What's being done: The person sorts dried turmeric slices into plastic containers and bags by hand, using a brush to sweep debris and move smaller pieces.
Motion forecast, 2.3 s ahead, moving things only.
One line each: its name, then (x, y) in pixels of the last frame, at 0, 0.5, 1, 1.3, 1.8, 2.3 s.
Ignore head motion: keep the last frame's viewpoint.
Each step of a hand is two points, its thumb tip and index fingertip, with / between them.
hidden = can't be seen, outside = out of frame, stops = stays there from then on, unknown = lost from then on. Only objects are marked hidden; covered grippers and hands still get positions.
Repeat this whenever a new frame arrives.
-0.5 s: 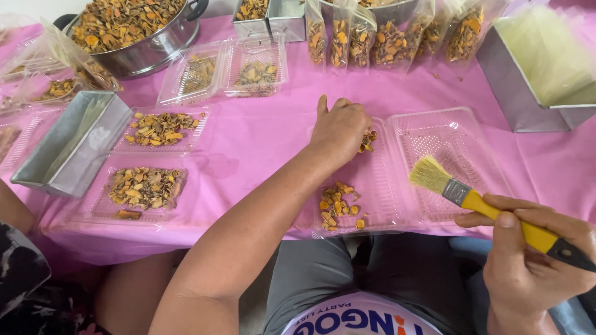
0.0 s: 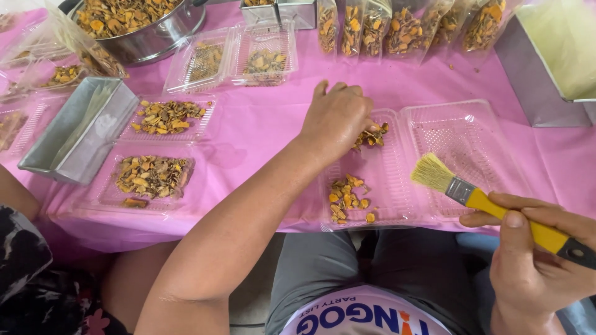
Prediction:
yellow-handled paintbrush: (498, 210) (487, 213) stops
left hand: (368, 126)/(354, 135) (345, 187)/(346, 186) (337, 198)/(343, 191) (346, 199)/(342, 204) (329, 190)/(336, 186) (341, 197)/(335, 204)
right hand: (517, 209)/(524, 207) (502, 212)/(507, 215) stops

